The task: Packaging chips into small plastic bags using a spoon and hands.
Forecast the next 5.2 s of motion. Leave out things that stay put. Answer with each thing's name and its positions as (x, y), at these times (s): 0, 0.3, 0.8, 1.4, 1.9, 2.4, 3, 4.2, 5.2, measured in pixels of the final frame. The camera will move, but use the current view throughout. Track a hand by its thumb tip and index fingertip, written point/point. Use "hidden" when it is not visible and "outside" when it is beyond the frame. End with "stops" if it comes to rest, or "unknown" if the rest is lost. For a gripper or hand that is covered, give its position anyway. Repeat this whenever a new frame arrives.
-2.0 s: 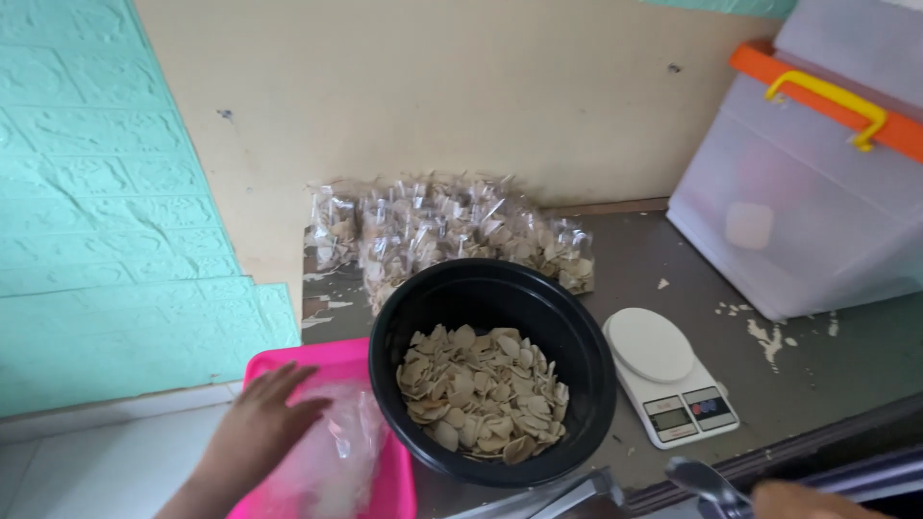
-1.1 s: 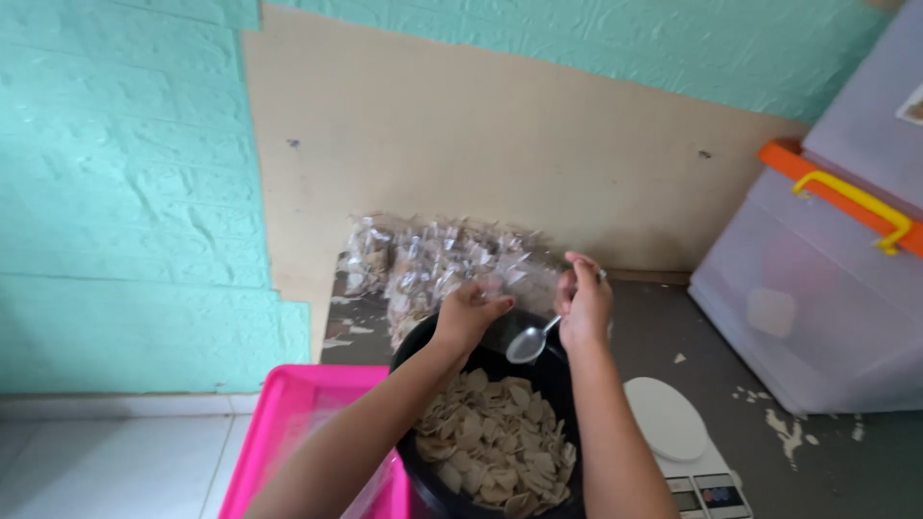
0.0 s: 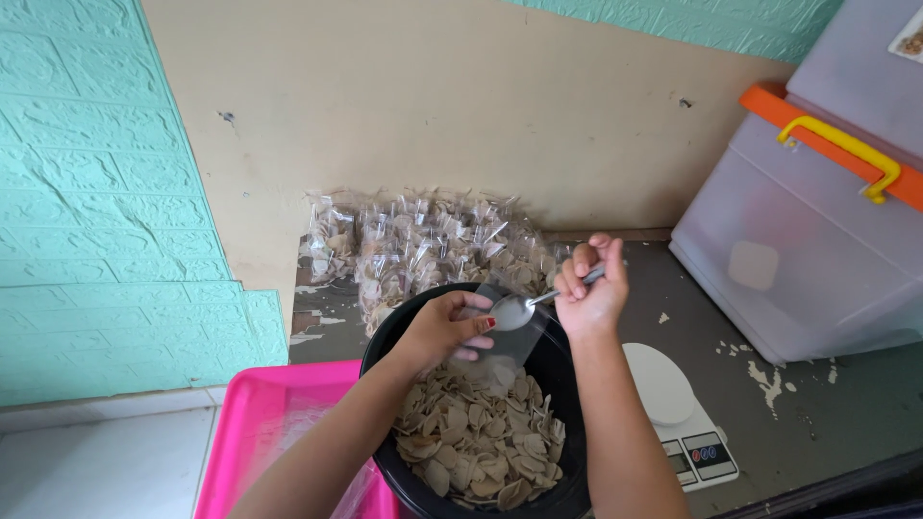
metal spoon: (542, 298) (521, 289) (482, 282) (488, 263) (483, 282) (494, 265) (524, 270) (456, 333) (506, 333)
small clear plastic bag: (505, 334) (495, 293) (461, 279) (457, 280) (455, 288) (452, 301) (457, 302) (423, 304) (420, 306)
left hand: (496, 320)/(486, 308) (473, 282)/(467, 276) (429, 259)/(452, 254) (398, 256)/(416, 233) (414, 259)/(436, 239) (409, 258)/(439, 245) (418, 264)/(442, 254) (380, 277)/(406, 267) (372, 275)/(403, 260)
right hand: (621, 241)/(595, 240) (606, 240)/(561, 243) (524, 251)/(510, 269) (537, 249)/(521, 251) (527, 257)/(513, 264) (543, 249)/(528, 254) (578, 239)/(553, 258) (457, 304)/(454, 316) (530, 290)/(523, 307)

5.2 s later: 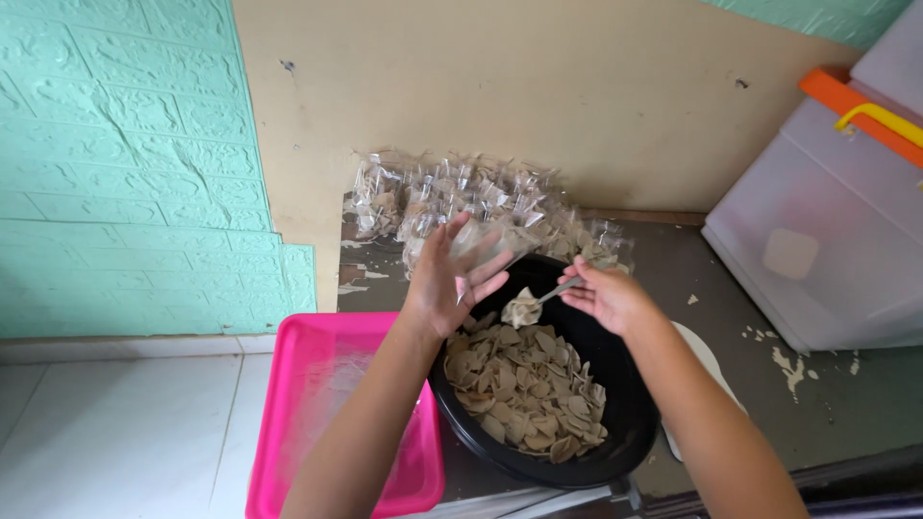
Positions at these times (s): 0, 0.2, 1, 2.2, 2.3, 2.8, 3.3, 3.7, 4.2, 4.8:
metal spoon: (548, 296) (607, 267) (577, 233) (531, 501) (536, 501) (640, 410) (576, 337) (563, 338) (555, 337) (557, 354)
small clear plastic bag: (483, 257) (491, 287) (504, 298) (497, 291) (501, 293) (502, 294) (501, 290) stops
left hand: (441, 222)/(467, 213) (444, 248)/(475, 239) (454, 262)/(482, 247) (451, 253)/(481, 243) (452, 253)/(482, 243) (458, 257)/(482, 242) (454, 257)/(482, 243) (453, 256)/(480, 243) (449, 258)/(475, 244) (447, 259)/(471, 245)
right hand: (577, 255)/(566, 272) (641, 233)/(628, 250) (611, 182)/(589, 203) (443, 508)/(449, 478) (446, 512)/(453, 477) (697, 398)/(651, 428) (606, 300)/(589, 313) (577, 306)/(561, 323) (570, 304)/(554, 322) (564, 318)/(552, 341)

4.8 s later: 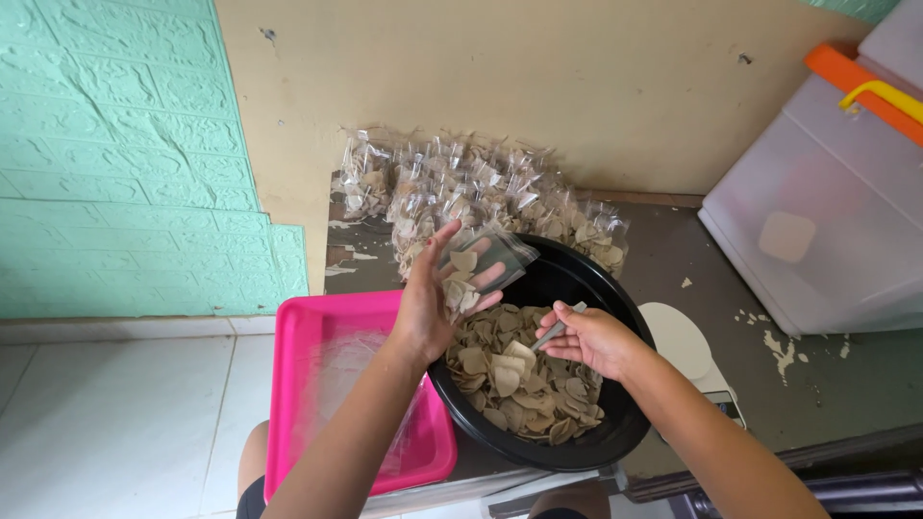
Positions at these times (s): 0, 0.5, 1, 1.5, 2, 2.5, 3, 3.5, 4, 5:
metal spoon: (545, 337) (584, 307) (621, 227) (574, 226) (537, 201) (533, 202) (602, 215) (582, 265) (551, 281) (530, 285)
right hand: (553, 301)/(541, 324) (611, 269)/(594, 287) (663, 185)/(641, 204) (608, 177)/(586, 199) (569, 148)/(549, 169) (575, 141)/(553, 163) (674, 161)/(640, 180) (622, 223)/(602, 235) (562, 256)/(552, 260) (551, 258)/(538, 265)

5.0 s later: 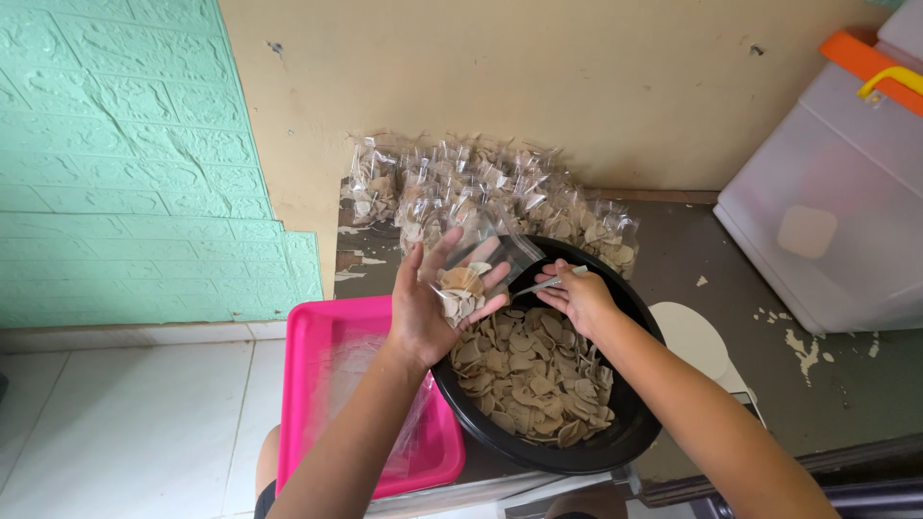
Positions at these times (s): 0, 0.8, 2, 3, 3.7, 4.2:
metal spoon: (537, 287) (569, 278) (568, 242) (522, 309) (504, 305) (503, 294)
right hand: (557, 259)/(544, 267) (613, 245)/(596, 255) (624, 196)/(598, 209) (523, 256)/(516, 264) (504, 269)/(498, 278) (501, 261)/(491, 265)

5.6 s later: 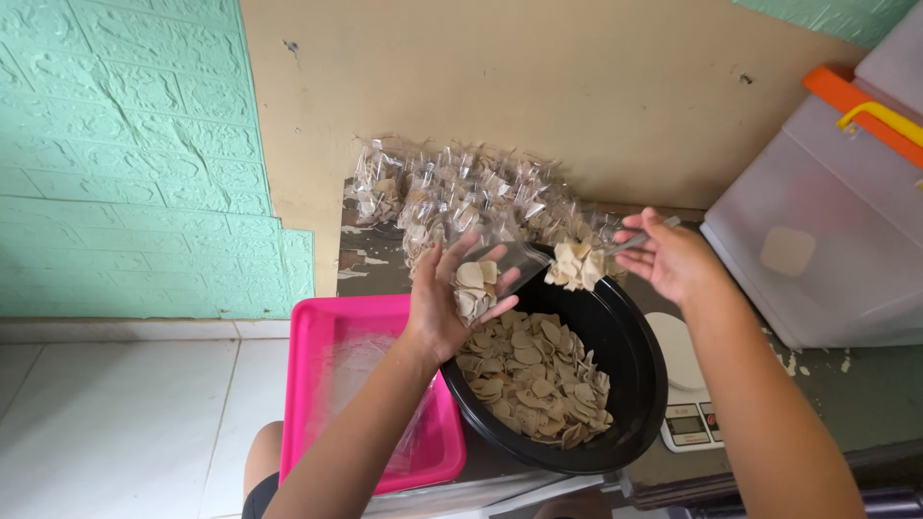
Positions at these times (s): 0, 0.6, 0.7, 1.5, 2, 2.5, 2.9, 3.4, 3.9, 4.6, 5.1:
metal spoon: (613, 248) (561, 227) (551, 223) (595, 200) (534, 282) (537, 292) (532, 296) (539, 288) (551, 288) (547, 299) (542, 286)
small clear plastic bag: (487, 280) (485, 281) (485, 278) (466, 262) (473, 262) stops
left hand: (437, 241)/(478, 236) (438, 241)/(478, 235) (437, 242)/(477, 234) (418, 248)/(454, 232) (428, 242)/(461, 232) stops
right hand: (645, 210)/(626, 220) (595, 175)/(576, 190) (580, 173)/(563, 188) (666, 149)/(630, 164) (537, 255)/(523, 262) (544, 254)/(531, 271) (543, 253)/(530, 271) (562, 241)/(545, 257) (555, 251)/(549, 261) (555, 258)/(544, 273) (554, 253)/(540, 265)

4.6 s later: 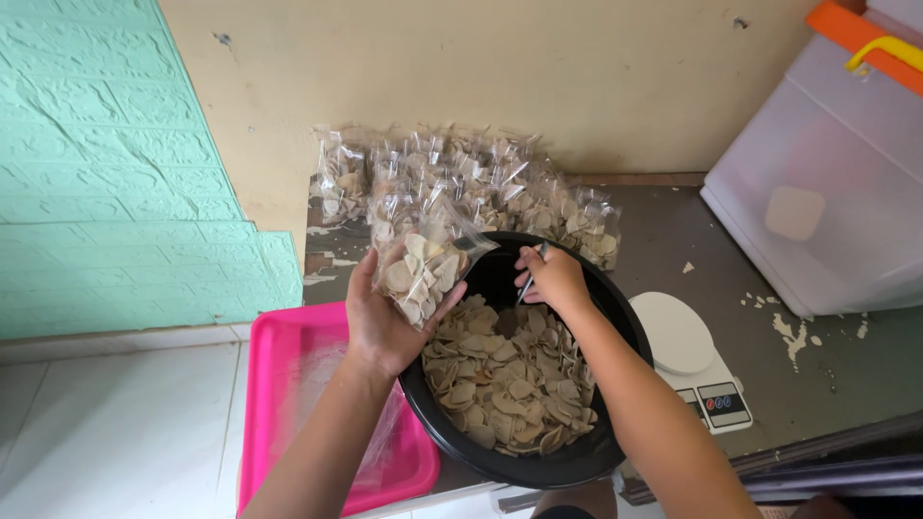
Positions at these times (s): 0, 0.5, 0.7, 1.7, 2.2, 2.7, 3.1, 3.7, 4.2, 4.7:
metal spoon: (522, 294) (516, 281) (518, 278) (518, 274) (523, 276) (507, 280) (505, 279) (511, 285) (507, 285) (505, 279)
right hand: (528, 250)/(518, 266) (526, 245)/(513, 258) (531, 242)/(516, 257) (537, 236)/(519, 252) (540, 230)/(526, 242) (532, 236)/(516, 244) (511, 248)/(502, 256) (523, 247)/(511, 258) (519, 249)/(505, 264) (525, 243)/(509, 257)

